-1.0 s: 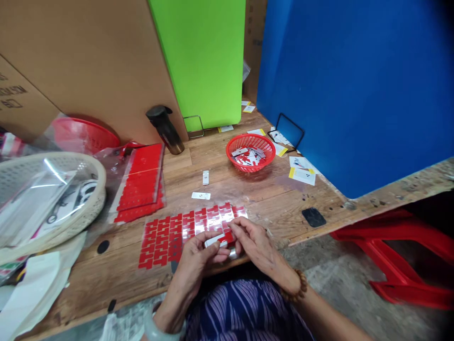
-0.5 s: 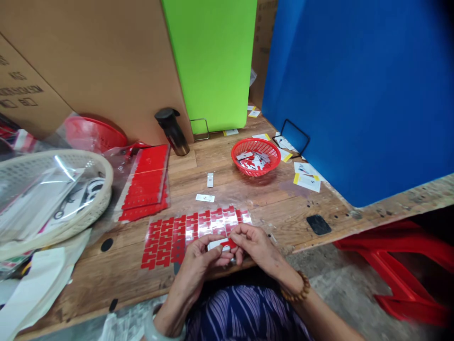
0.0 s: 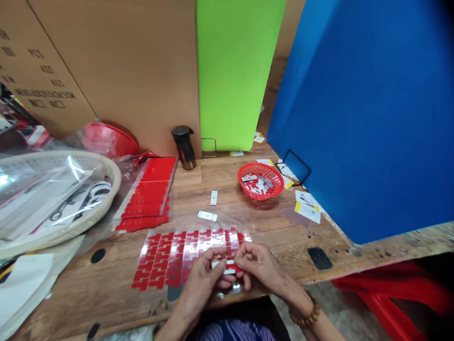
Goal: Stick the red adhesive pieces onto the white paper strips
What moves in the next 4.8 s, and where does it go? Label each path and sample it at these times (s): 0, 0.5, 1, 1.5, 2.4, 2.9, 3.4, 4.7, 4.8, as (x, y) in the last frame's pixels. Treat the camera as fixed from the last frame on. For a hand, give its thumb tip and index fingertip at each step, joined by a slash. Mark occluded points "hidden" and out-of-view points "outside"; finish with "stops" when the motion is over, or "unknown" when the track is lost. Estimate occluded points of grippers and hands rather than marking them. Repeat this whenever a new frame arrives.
white paper strip: (214, 197) (214, 197) (214, 197) (219, 213) (237, 271) (228, 255) (231, 225) (238, 225) (238, 225)
left hand: (229, 256)/(226, 252) (227, 272)/(231, 254) (227, 271)/(231, 253) (226, 267)/(228, 251) (243, 268)/(237, 265) (229, 252)/(224, 249) (235, 227)/(230, 221) (240, 226)/(241, 220) (240, 226)/(241, 220)
right hand: (234, 256)/(239, 262) (226, 200)/(223, 199) (213, 201)/(211, 191) (228, 208)/(226, 209) (251, 276)/(242, 269) (263, 255)/(259, 247) (255, 239)/(251, 241) (253, 244)/(246, 248) (253, 248)/(247, 252)

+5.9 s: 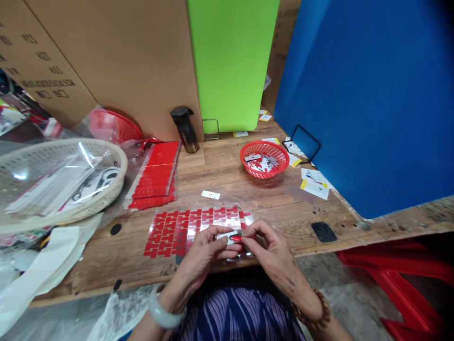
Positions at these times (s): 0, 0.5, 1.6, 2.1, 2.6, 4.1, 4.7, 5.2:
left hand: (233, 237)/(233, 231) (235, 240)/(234, 234) (233, 239)/(233, 234) (239, 238)/(232, 232) (234, 236)/(228, 230) (232, 238)/(226, 231) stops
right hand: (246, 237)/(249, 241) (244, 239)/(247, 243) (244, 239)/(246, 243) (241, 238)/(242, 241) (243, 236)/(241, 239) (241, 235)/(238, 236) (241, 234)/(237, 235) (242, 228)/(242, 217)

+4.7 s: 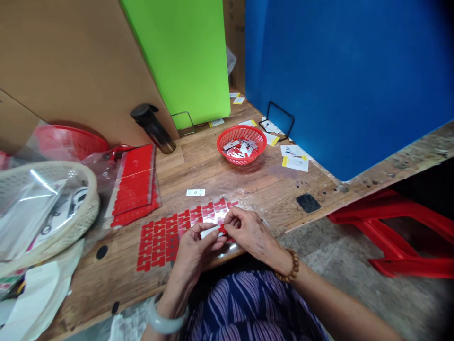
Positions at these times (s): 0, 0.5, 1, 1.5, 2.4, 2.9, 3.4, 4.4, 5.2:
white paper strip: (196, 192) (196, 192) (196, 192) (196, 192) (196, 192) (195, 194) (199, 214) (222, 238) (235, 199)
red adhesive piece: (222, 229) (221, 228) (217, 235) (213, 234) hidden hidden hidden hidden hidden
clear sheet of red adhesive pieces: (188, 233) (188, 233) (188, 233) (188, 233) (188, 233) (195, 238) (198, 236) stops
left hand: (220, 231)/(215, 226) (219, 230)/(212, 226) (216, 233)/(210, 229) (211, 232)/(208, 228) (215, 237)/(211, 219) (225, 237)/(216, 216) (188, 218)/(197, 219) (223, 233)/(221, 236) (238, 201)/(236, 195)
right hand: (229, 226)/(225, 228) (229, 219)/(228, 208) (214, 224)/(219, 234) (210, 225)/(217, 233) (228, 174)/(228, 164) (204, 195)/(202, 194) (215, 210)/(211, 218) (234, 241)/(227, 235) (250, 207)/(249, 211)

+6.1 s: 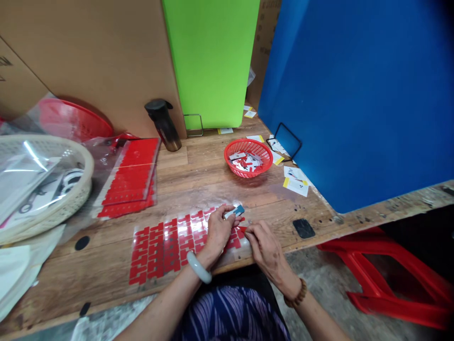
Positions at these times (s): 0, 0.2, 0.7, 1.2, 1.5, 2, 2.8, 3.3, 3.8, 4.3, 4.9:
white paper strip: (234, 212) (235, 212) (235, 212) (230, 221) (215, 238) (213, 245) (211, 244) (206, 240) (206, 242) stops
red adhesive piece: (243, 229) (244, 227) (242, 226) (243, 227) (222, 241) (219, 247) (221, 244) (216, 238) (217, 242) stops
left hand: (238, 214)/(237, 208) (238, 214)/(237, 209) (239, 214)/(237, 208) (234, 228)/(231, 217) (222, 246)/(218, 233) (221, 254)/(219, 239) (222, 245)/(219, 239) (217, 241)/(211, 235) (217, 245)/(211, 237) stops
right hand: (250, 233)/(245, 238) (255, 232)/(248, 231) (250, 231)/(243, 235) (249, 230)/(251, 232) (231, 239)/(231, 242) (229, 245)/(227, 248) (227, 244)/(226, 248) (223, 243)/(219, 250) (226, 240)/(221, 243) (225, 241)/(220, 243) (223, 241)/(218, 244)

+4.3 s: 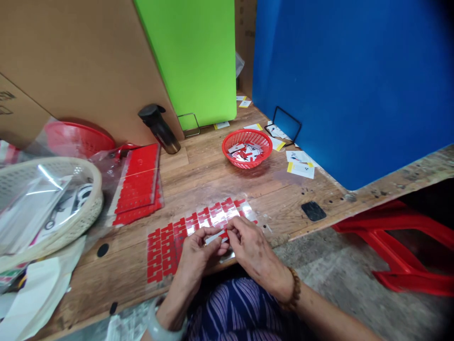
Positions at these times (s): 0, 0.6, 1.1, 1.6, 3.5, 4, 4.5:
right hand: (233, 233)/(228, 236) (230, 233)/(226, 237) (238, 224)/(232, 221) (226, 240)/(224, 236) (264, 155)/(270, 146) (256, 150)/(257, 155) (259, 162)/(256, 160)

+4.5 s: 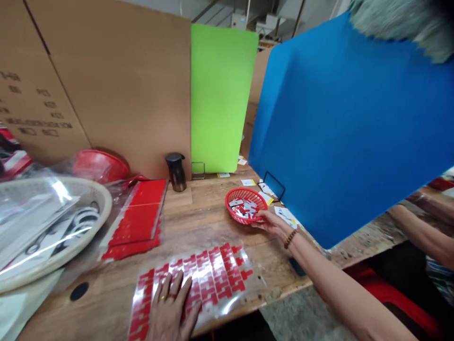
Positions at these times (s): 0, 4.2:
small red plastic basket of strips: (246, 207) (232, 194)
left hand: (193, 303)/(191, 280) (40, 204)/(119, 188)

